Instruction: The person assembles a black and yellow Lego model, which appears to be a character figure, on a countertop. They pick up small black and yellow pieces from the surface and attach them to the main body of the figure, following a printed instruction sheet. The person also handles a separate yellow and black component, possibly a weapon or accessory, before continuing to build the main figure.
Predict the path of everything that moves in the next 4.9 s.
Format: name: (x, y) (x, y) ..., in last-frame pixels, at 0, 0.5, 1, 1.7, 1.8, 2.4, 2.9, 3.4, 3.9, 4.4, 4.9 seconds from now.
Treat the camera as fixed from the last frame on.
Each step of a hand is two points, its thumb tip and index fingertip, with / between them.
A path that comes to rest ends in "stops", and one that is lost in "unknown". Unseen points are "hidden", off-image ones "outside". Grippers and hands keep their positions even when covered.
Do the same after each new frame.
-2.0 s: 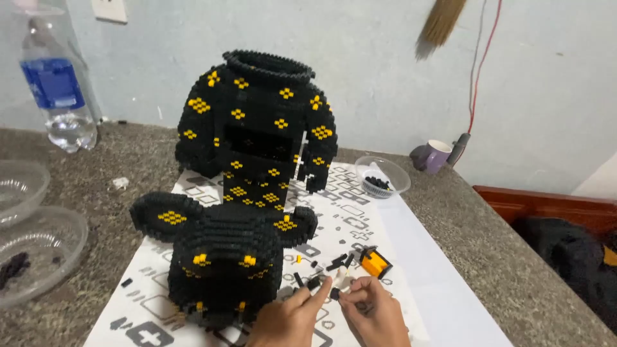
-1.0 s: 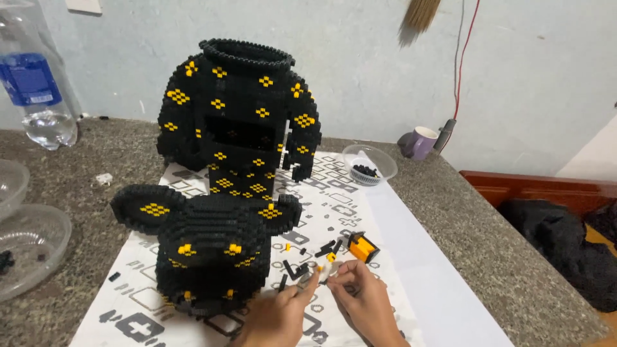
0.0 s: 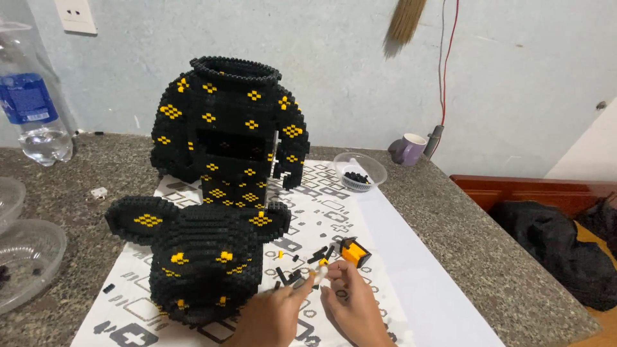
black and yellow brick bear head: (206, 261) (206, 261) (206, 261) (206, 261) (212, 249) (215, 248) (212, 246) (211, 245) (211, 246) (211, 247) (201, 252)
small black brick: (316, 285) (316, 285) (309, 256) (239, 191) (239, 199) (254, 201) (255, 201) hidden hidden hidden hidden
left hand: (288, 304)/(312, 276) (291, 282)/(311, 257) (301, 271)/(305, 239) (239, 195)/(258, 178) (240, 202)/(266, 191) (253, 204)/(259, 203) (256, 206)/(253, 205) (256, 203)/(255, 204) (256, 206)/(250, 209) (251, 197)/(251, 205) (244, 206)/(252, 211)
right hand: (326, 288)/(325, 273) (313, 289)/(317, 286) (312, 263)/(318, 249) (264, 215)/(265, 190) (266, 222)/(268, 200) (268, 214)/(271, 196) (268, 207)/(268, 196) (268, 209)/(269, 194) (269, 212)/(271, 195) (271, 212)/(273, 197) (275, 216)/(272, 196)

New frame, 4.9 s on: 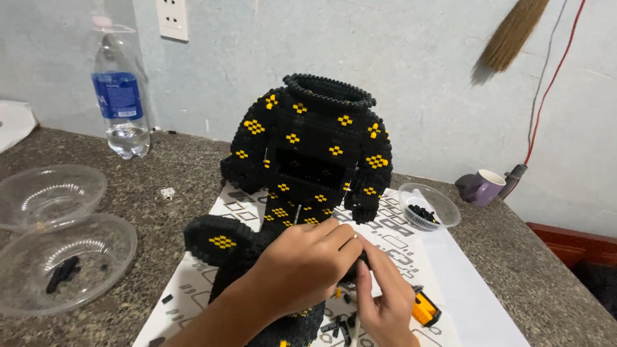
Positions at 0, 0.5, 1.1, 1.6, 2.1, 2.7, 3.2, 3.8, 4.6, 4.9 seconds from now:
left hand: (329, 249)/(340, 259) (362, 248)/(361, 258) (348, 248)/(365, 250) (360, 249)/(363, 261) (355, 247)/(360, 258) (355, 248)/(362, 261) (340, 262)/(357, 244) (341, 250)/(338, 251) (348, 240)/(334, 262) (347, 239)/(332, 263)
right hand: (362, 266)/(360, 241) (364, 270)/(355, 254) (365, 266)/(367, 245) (365, 266)/(369, 249) (364, 267)/(367, 247) (368, 267)/(366, 249) (355, 265)/(362, 242) stops

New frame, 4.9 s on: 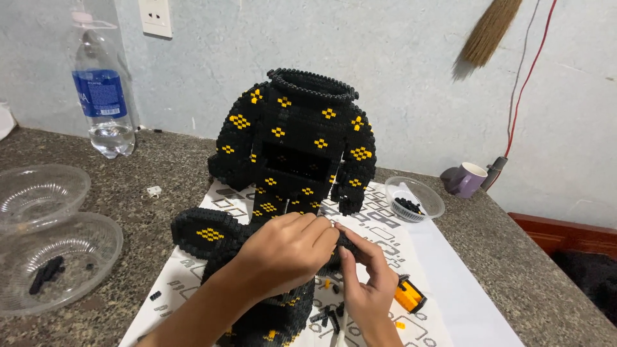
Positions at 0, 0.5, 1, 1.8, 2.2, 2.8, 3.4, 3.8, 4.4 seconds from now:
black and yellow brick bear head: (261, 280) (260, 280) (260, 281) (261, 281) (263, 281) (259, 280) (259, 279) (257, 282) (268, 297)
left hand: (329, 228)/(316, 251) (331, 235)/(326, 249) (322, 245)/(334, 229) (328, 237)/(324, 242) (332, 235)/(324, 245) (319, 245)/(331, 226) (321, 243)/(331, 229) (325, 234)/(327, 230) (333, 248)/(325, 242)

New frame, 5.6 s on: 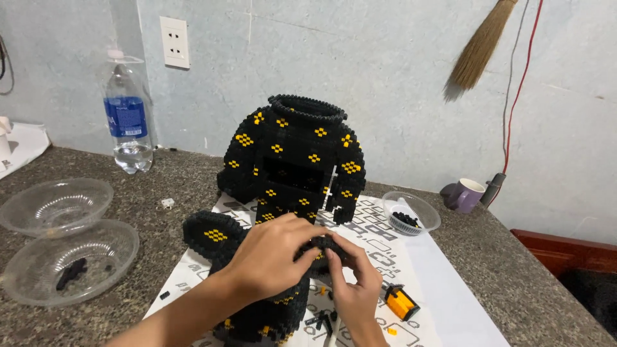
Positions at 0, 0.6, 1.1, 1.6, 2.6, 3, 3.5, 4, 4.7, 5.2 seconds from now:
left hand: (315, 249)/(327, 230) (319, 233)/(326, 236) (322, 235)/(311, 231) (322, 234)/(323, 232) (319, 237)/(322, 232) (321, 244)/(327, 235) (326, 256)/(339, 244) (214, 206)/(217, 186) (214, 245)/(225, 236) (211, 247)/(222, 238)
right hand: (329, 254)/(334, 236) (328, 254)/(334, 235) (327, 253)/(333, 235) (328, 253)/(333, 234) (328, 253)/(332, 233) (327, 254)/(333, 235) (326, 255)/(335, 233) (318, 253)/(318, 255) (324, 251)/(324, 255) (329, 253)/(332, 265)

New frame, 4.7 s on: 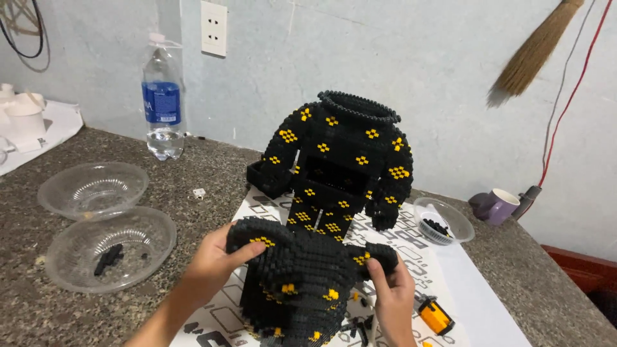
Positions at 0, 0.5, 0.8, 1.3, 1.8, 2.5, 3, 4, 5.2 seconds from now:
black and yellow brick bear head: (299, 284) (301, 286) (299, 285) (295, 284) (291, 285) (287, 284) (288, 284) (289, 286) (285, 271)
left hand: (264, 245)/(272, 235) (261, 247)/(269, 237) (262, 246)/(265, 237) (262, 240)/(264, 229) (254, 240)/(255, 230) (249, 240)/(247, 225) (227, 225)/(240, 208) (212, 217)/(231, 205) outside/(317, 333)
right hand: (370, 259)/(367, 263) (375, 261)/(376, 273) (372, 260)/(371, 270) (367, 258)/(364, 264) (372, 283)/(379, 284) (383, 318)/(368, 310) (378, 307)/(363, 295) (376, 329)/(370, 320) (321, 344)/(328, 321)

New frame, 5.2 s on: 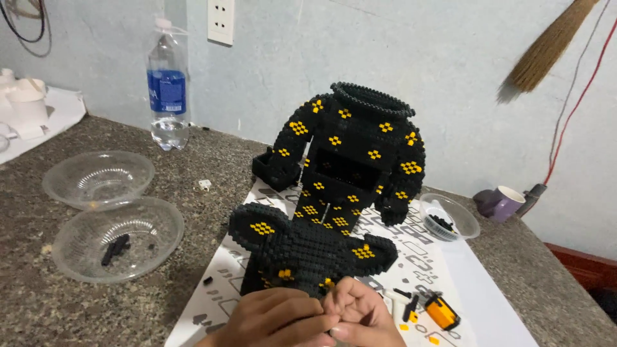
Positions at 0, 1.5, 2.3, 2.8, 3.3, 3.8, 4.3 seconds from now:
small black brick piece: (328, 331) (342, 291) (339, 290) (338, 289) (335, 289) stops
left hand: (326, 337)/(333, 319) (328, 295)/(337, 283) (326, 293)/(333, 287) (328, 295)/(333, 283) (327, 294)/(329, 279) (325, 288)/(331, 278) (327, 289)/(329, 284)
right hand: (334, 330)/(340, 309) (338, 304)/(353, 287) (337, 303)/(346, 288) (346, 298)/(347, 283) (343, 299)/(346, 287) (341, 298)/(344, 289) (341, 300)/(342, 292)

